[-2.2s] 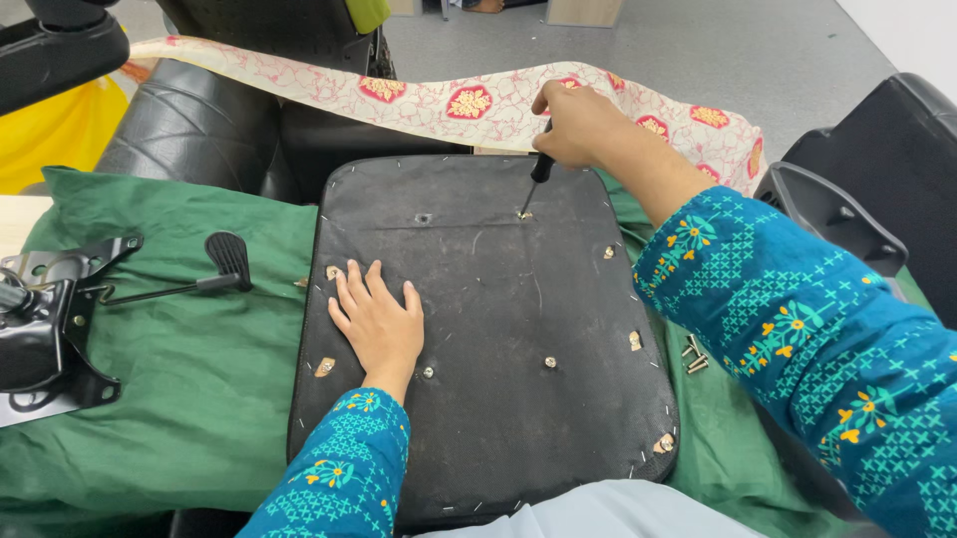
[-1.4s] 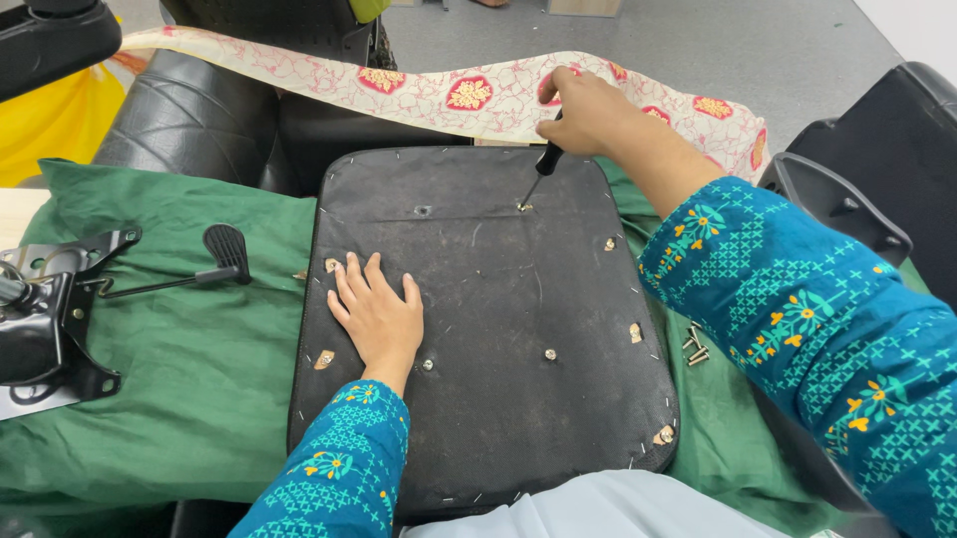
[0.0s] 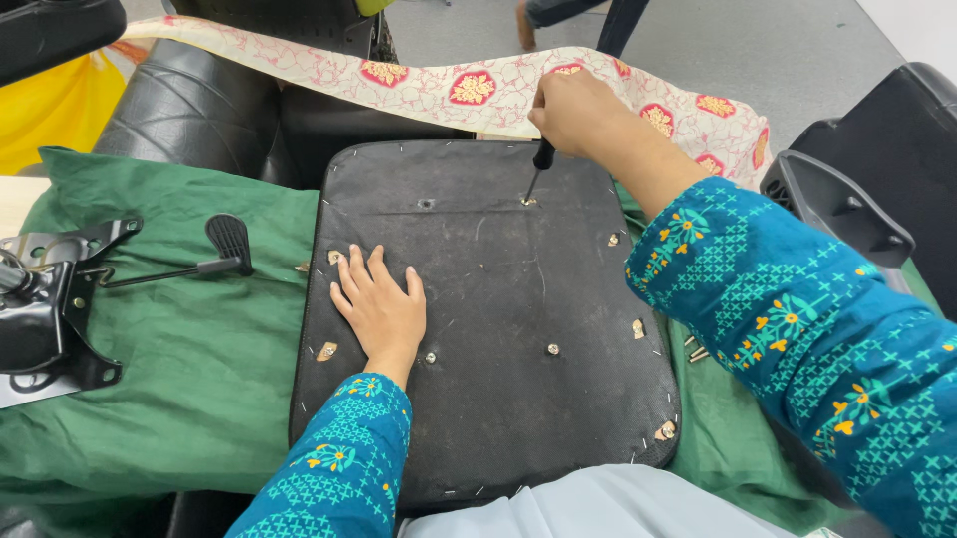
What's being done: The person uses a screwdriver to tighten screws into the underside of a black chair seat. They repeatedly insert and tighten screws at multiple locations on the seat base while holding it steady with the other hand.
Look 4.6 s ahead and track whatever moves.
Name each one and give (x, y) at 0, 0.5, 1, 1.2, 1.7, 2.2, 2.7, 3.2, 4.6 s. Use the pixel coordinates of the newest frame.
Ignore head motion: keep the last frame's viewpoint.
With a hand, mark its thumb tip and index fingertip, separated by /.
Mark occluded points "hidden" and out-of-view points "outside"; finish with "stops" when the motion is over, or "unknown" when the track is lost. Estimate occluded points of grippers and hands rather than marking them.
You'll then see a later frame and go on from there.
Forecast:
right hand: (536, 115)/(544, 113) (546, 122)/(552, 116) (551, 119)/(556, 94) (551, 111)/(558, 97) (545, 122)/(559, 110) (548, 119)/(552, 97) (550, 129)/(556, 107) (551, 136)/(548, 97) (540, 116)/(547, 98)

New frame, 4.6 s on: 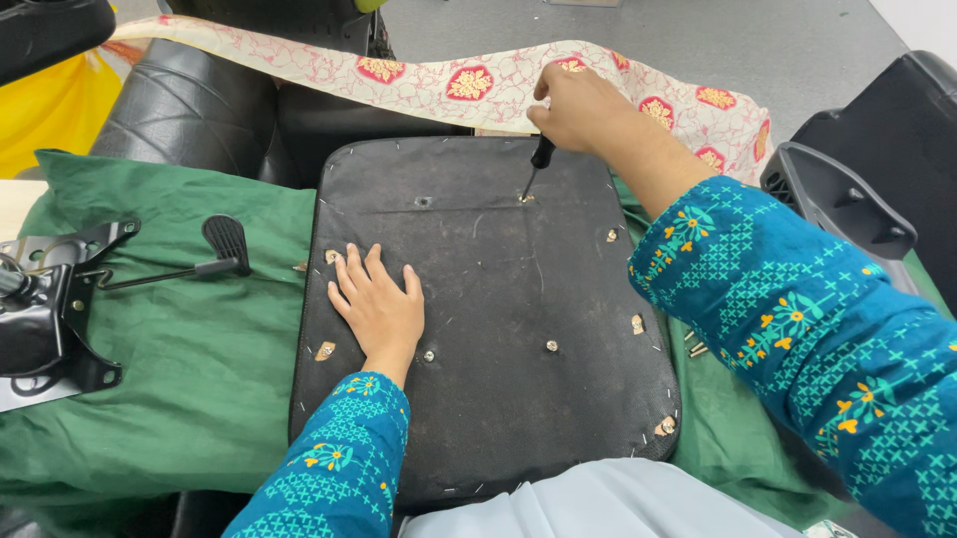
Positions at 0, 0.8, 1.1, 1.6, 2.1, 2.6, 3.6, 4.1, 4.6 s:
black-handled screwdriver: (541, 154) (544, 154) (543, 155) (538, 159) (544, 164) (570, 178) (600, 256) (614, 262) (662, 265)
right hand: (537, 109)/(544, 90) (541, 129)/(546, 98) (544, 115)/(549, 112) (541, 128)/(543, 108) (547, 148)/(544, 114) (578, 160)/(591, 160) (606, 276)/(607, 274) (623, 276)/(615, 287) (656, 280)/(659, 294)

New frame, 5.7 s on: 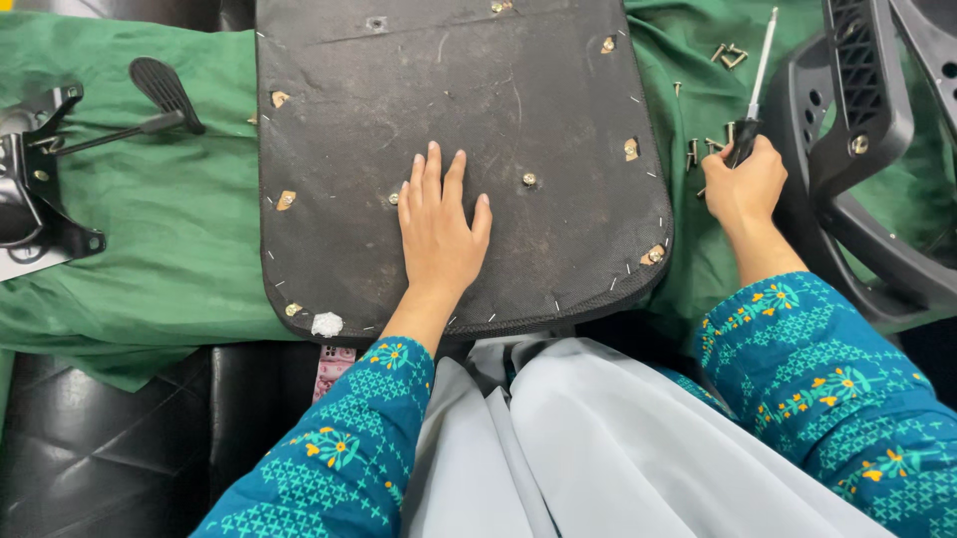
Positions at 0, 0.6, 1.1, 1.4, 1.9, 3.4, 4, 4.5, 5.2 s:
black-handled screwdriver: (746, 129) (541, 67) (359, 83) (317, 96) (316, 88) outside outside outside outside
silver screw: (713, 145) (493, 95) (316, 119) (212, 89) (218, 84) (162, 70) (151, 65) (159, 68) (148, 66)
left hand: (481, 201)/(456, 154) (458, 197)/(424, 150) (309, 117)/(303, 102) (219, 94)/(204, 70) (219, 89)/(212, 78) (220, 88)/(213, 82) (220, 85)/(208, 89) (222, 87)/(212, 88) (217, 86)/(208, 71)
right hand: (714, 156)/(728, 158) (501, 103)/(517, 101) (332, 125)/(349, 118) (311, 137)/(324, 133) (302, 129)/(317, 129) outside outside outside outside

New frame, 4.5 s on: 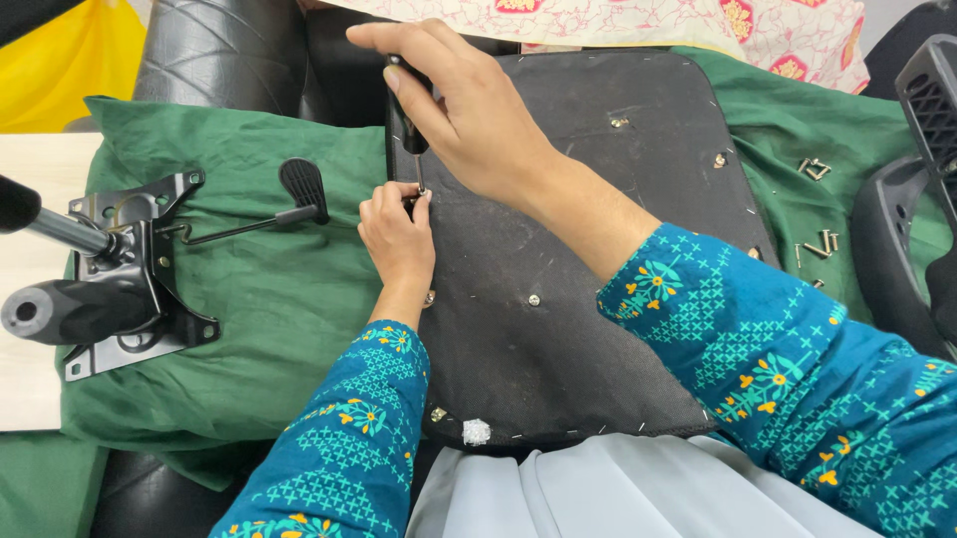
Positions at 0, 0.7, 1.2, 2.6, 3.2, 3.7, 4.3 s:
black-handled screwdriver: (411, 131) (398, 125) (403, 136) (405, 118) (404, 113) (399, 119) (463, 132)
silver screw: (422, 193) (414, 191) (421, 192) hidden hidden hidden (451, 191)
left hand: (426, 194)/(416, 194) (424, 194)/(417, 180) (427, 193)/(420, 193) (425, 195)/(416, 189) (422, 191)/(409, 189) (426, 194)/(409, 174) (446, 195)/(430, 197)
right hand: (391, 74)/(361, 39) (379, 88)/(353, 43) (377, 96)/(343, 63) (415, 129)/(375, 82) (407, 134)/(356, 48) (396, 141)/(352, 54) (451, 134)/(430, 86)

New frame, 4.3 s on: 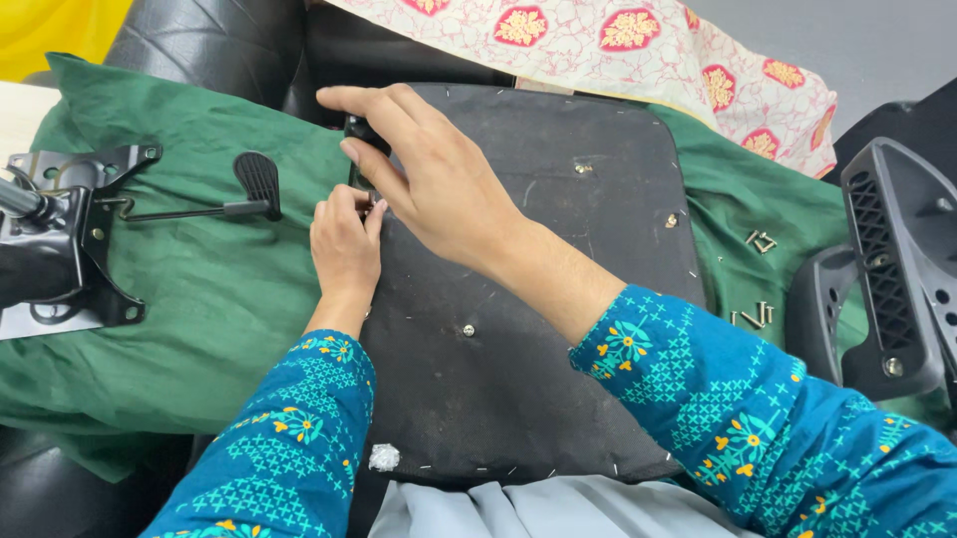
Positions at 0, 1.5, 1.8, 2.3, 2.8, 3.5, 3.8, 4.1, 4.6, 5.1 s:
black-handled screwdriver: (363, 149) hidden (343, 140) (474, 195) (469, 207) (471, 202) stops
left hand: (381, 203)/(364, 204) (368, 203)/(359, 203) (367, 203)/(359, 204) (365, 205)/(365, 201) (379, 209)/(356, 204) (383, 214)/(356, 183) (369, 201)/(362, 203) (371, 201)/(366, 204) (368, 197)/(356, 202) (379, 197)/(355, 202)
right hand: (349, 149)/(330, 97) (301, 103)/(268, 74) (324, 115)/(307, 51) (486, 215)/(501, 200) (477, 230)/(483, 209) (479, 230)/(480, 208) (478, 229)/(480, 210) (480, 230)/(481, 211) stops

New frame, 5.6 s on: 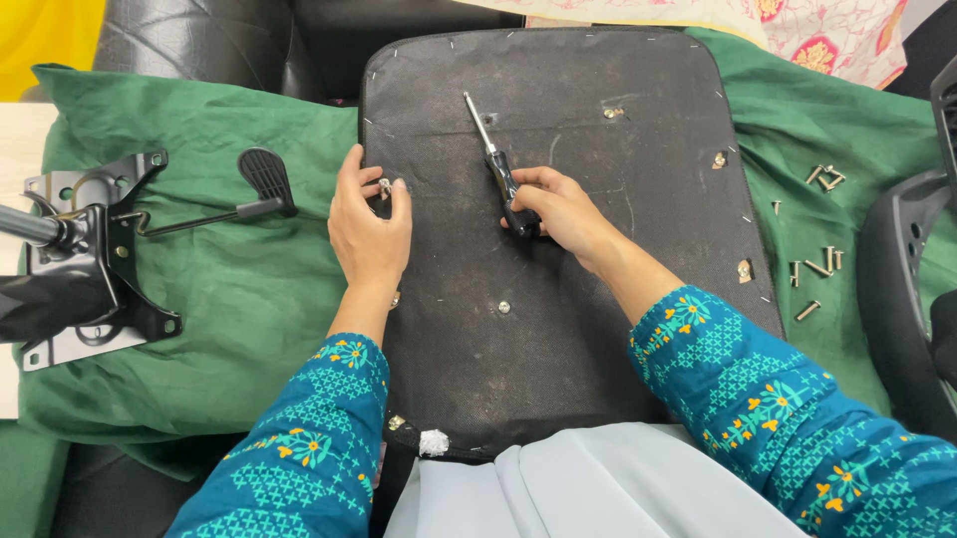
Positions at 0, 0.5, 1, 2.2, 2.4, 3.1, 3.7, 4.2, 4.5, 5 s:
black-handled screwdriver: (499, 166) (499, 166) (500, 166) (484, 166) (449, 140) (396, 147) (375, 136) (354, 135) (346, 127) (357, 129)
left hand: (400, 183)/(367, 157) (389, 188)/(384, 180) (406, 186)/(351, 145) (394, 189)/(351, 151) (392, 185)/(357, 159) (392, 191)/(386, 184) (393, 184)/(389, 174) (395, 180)/(374, 188) (388, 182)/(370, 181) (398, 190)/(377, 176)
right hand: (517, 197)/(507, 179) (518, 199)/(508, 180) (518, 197)/(507, 179) (509, 187)/(501, 157) (466, 138)/(480, 96) (382, 125)/(397, 71) (357, 90)/(337, 43) (316, 92)/(286, 45) (325, 75)/(283, 13) (336, 78)/(302, 29)

